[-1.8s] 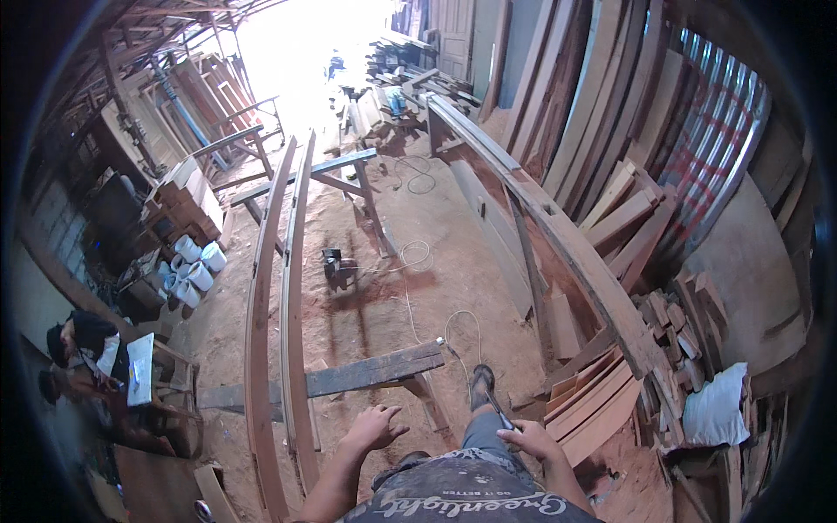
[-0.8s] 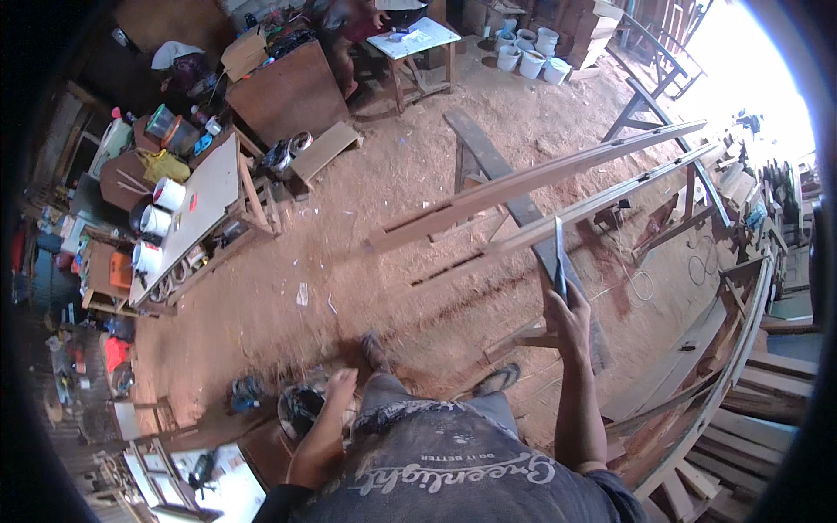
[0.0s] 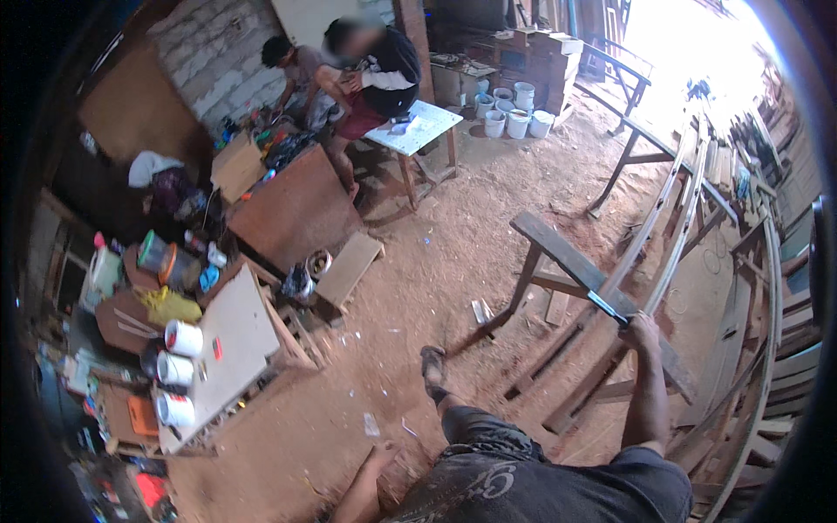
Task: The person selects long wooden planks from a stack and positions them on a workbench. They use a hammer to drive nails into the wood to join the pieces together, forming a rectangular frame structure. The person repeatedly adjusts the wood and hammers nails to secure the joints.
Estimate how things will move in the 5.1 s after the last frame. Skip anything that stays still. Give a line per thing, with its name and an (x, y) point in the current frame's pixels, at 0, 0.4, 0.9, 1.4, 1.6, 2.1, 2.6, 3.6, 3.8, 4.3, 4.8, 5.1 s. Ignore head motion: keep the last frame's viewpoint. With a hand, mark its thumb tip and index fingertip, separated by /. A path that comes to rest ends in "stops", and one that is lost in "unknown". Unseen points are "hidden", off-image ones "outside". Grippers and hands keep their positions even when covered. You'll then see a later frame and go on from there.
blue-bladed chisel: (612, 311) (608, 327) (630, 346) stops
left hand: (399, 444)/(399, 446) (350, 330)/(345, 336) (409, 233)/(401, 233) (504, 146)/(500, 149) (525, 145)/(521, 149) (524, 129)/(518, 133) (590, 101)/(586, 104) (663, 94)/(662, 97) (664, 84)/(661, 85) (660, 89)/(656, 89) (683, 88)/(682, 89) (676, 89)/(673, 90)
right hand: (624, 332)/(626, 327) (618, 339)/(623, 334) (628, 300)/(653, 294) (560, 158)/(574, 172) (569, 143)/(579, 153) (581, 61)/(580, 63) (631, 23)/(627, 20) (671, 67)/(669, 69) (679, 88)/(678, 90) (683, 121)/(683, 119) (698, 113)/(692, 118) (699, 118)/(697, 116)

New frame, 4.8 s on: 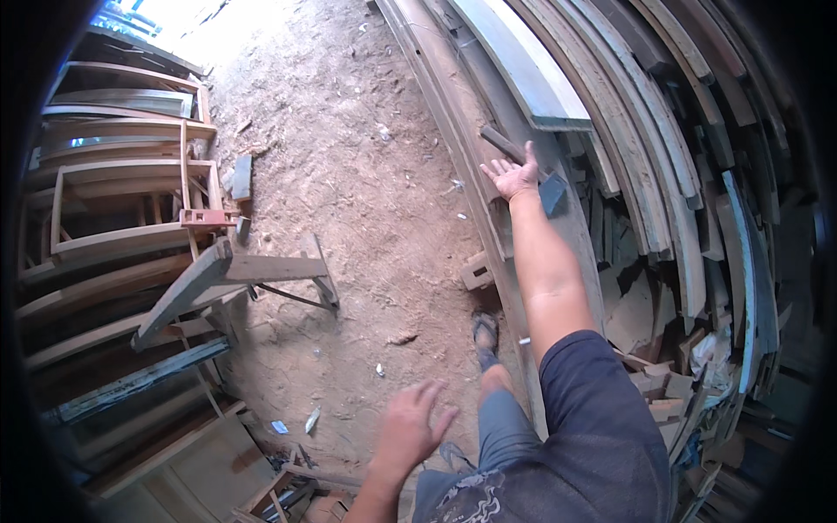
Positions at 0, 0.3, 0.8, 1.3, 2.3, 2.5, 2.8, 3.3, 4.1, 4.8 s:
wooden-handled hatchet hammer: (536, 174) (533, 159) (543, 459) outside hidden hidden hidden outside outside outside
left hand: (456, 410)/(441, 382) (435, 445)/(423, 422) (477, 496)/(490, 476) outside unknown
right hand: (531, 141)/(507, 160) (547, 151)/(531, 147) (522, 467)/(528, 464) outside outside outside outside outside outside outside

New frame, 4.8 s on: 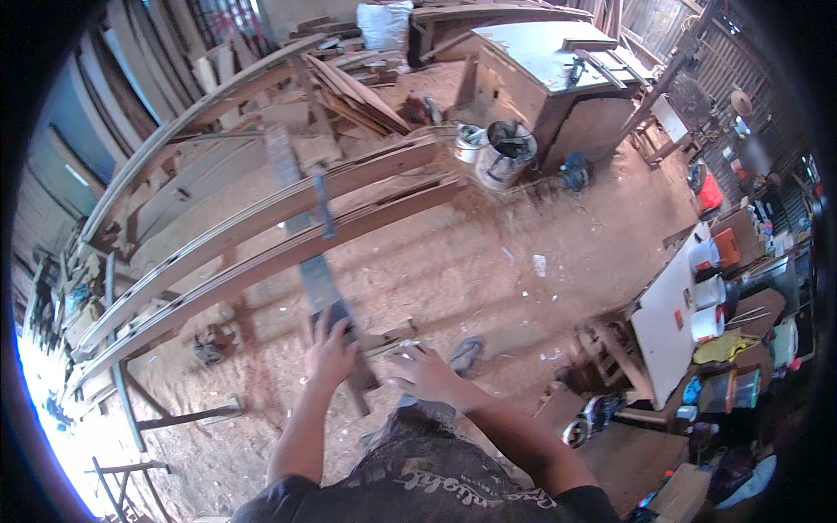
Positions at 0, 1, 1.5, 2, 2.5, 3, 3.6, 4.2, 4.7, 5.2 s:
wooden-handled hatchet hammer: (343, 337) hidden hidden hidden hidden hidden hidden hidden hidden (339, 358)
narrow chisel with mushroomed wooden handle: hidden hidden hidden hidden hidden hidden hidden (700, 195) (657, 171) (665, 107)
left hand: (358, 342)/(346, 321) (727, 117)/(728, 125) (728, 111)/(725, 114) (719, 128)/(721, 132) (707, 149)/(708, 150) (703, 147)/(704, 149) (704, 146)/(703, 147) (712, 158)/(714, 163) (699, 165)/(698, 176) (692, 182)/(691, 191)
right hand: (402, 379)/(402, 360) (631, 277)/(629, 281) (648, 257)/(646, 262) (643, 249)/(638, 253) (689, 216)/(687, 219) (666, 218)/(664, 220) (723, 236)/(720, 243) (696, 189)/(700, 197) (656, 166)/(652, 165) (672, 115)/(662, 110)

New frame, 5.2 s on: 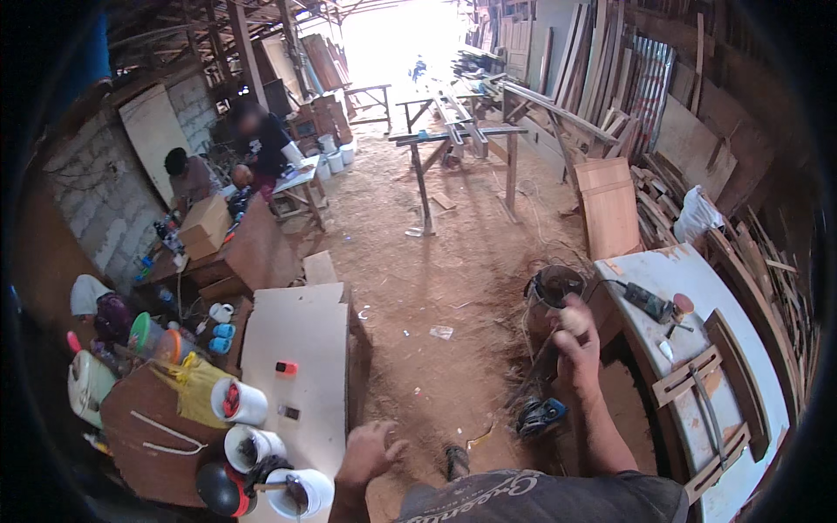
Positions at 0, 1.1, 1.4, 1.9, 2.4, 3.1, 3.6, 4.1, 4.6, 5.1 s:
narrow chisel with mushroomed wooden handle: (568, 327) (500, 141) (495, 111) (469, 106) (466, 123) (468, 124) (465, 125) (468, 134) (470, 128) (492, 122)
long grooved wooden plank: (442, 110) (442, 110) (442, 110) (451, 121) (453, 127) (454, 127) (454, 128) (452, 125) (455, 124) (452, 117)
left hand: (409, 445)/(397, 426) (441, 193)/(441, 189) (468, 154)/(465, 150) (476, 161)/(458, 155) stops
right hand: (550, 339)/(559, 315) (513, 127)/(508, 132) (504, 103)/(499, 105) (471, 96)/(469, 99) (454, 122)/(459, 126) (454, 126)/(458, 128) (456, 135)/(462, 138) (457, 131)/(459, 132) (460, 131)/(461, 131) (479, 125)/(480, 125)

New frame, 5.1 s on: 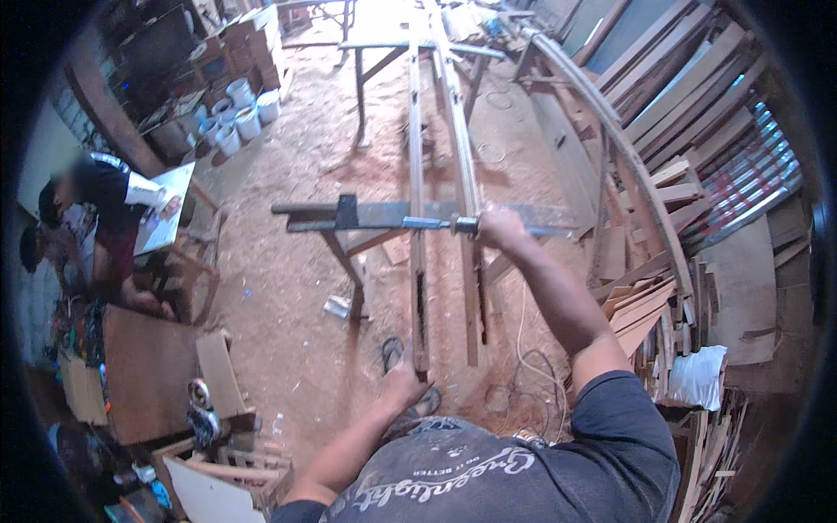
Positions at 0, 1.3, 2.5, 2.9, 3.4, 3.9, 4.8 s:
blue-bladed chisel: (441, 224) (527, 211) stops
narrow chisel with mushroomed wooden handle: (510, 229) (577, 208) (445, 269) (431, 263) (425, 245) (415, 257) (598, 333)
long grooved wooden plank: (416, 150) (424, 169) (405, 176) (413, 173) (405, 172) (411, 159) (394, 172)
left hand: (434, 378)/(404, 336) (424, 376)/(406, 374) (430, 362)/(410, 344) (432, 364)/(412, 346) (430, 364)/(413, 352) (429, 364)/(412, 358) (389, 355)/(408, 354)
right hand: (476, 229)/(477, 222) (568, 184)/(569, 195) (410, 283)/(418, 291) (419, 253)/(419, 261) (430, 227)/(417, 250) (421, 223)/(410, 255) (637, 312)/(611, 314)

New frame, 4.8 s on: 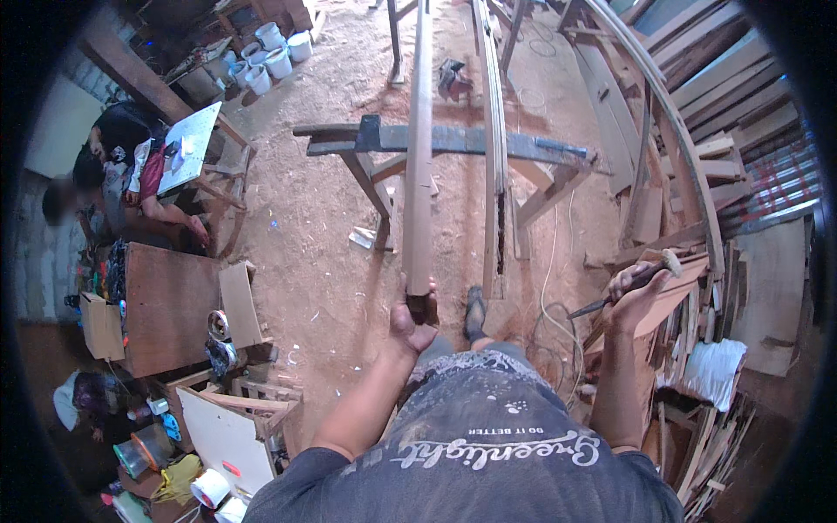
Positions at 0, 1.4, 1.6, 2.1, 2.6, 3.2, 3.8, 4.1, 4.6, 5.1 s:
narrow chisel with mushroomed wooden handle: (625, 286) (514, 178) (461, 184) (447, 231) (427, 328) (446, 205) (439, 181) (546, 206) (607, 284) (600, 306)
long grooved wooden plank: (421, 89) (436, 93) (436, 98) (435, 105) (439, 97) (437, 90) (444, 70) (427, 70) (408, 96) (414, 82)
left hand: (402, 277)/(422, 279) (436, 289)/(417, 285) (437, 289)/(418, 286) (441, 292)/(423, 280) (442, 298)/(427, 289) (438, 288)/(421, 280) (439, 287)/(425, 289) (427, 283)/(424, 284) (406, 290)/(421, 291) (397, 281)/(422, 285)
right hand: (669, 270)/(641, 268) (534, 138)/(514, 157) (473, 144)/(461, 164) (412, 255)/(422, 256) (415, 313)/(412, 314) (404, 224)/(417, 209) (418, 168)/(429, 181) (530, 178)/(534, 191) (614, 256)/(616, 269) (604, 277)/(607, 291)

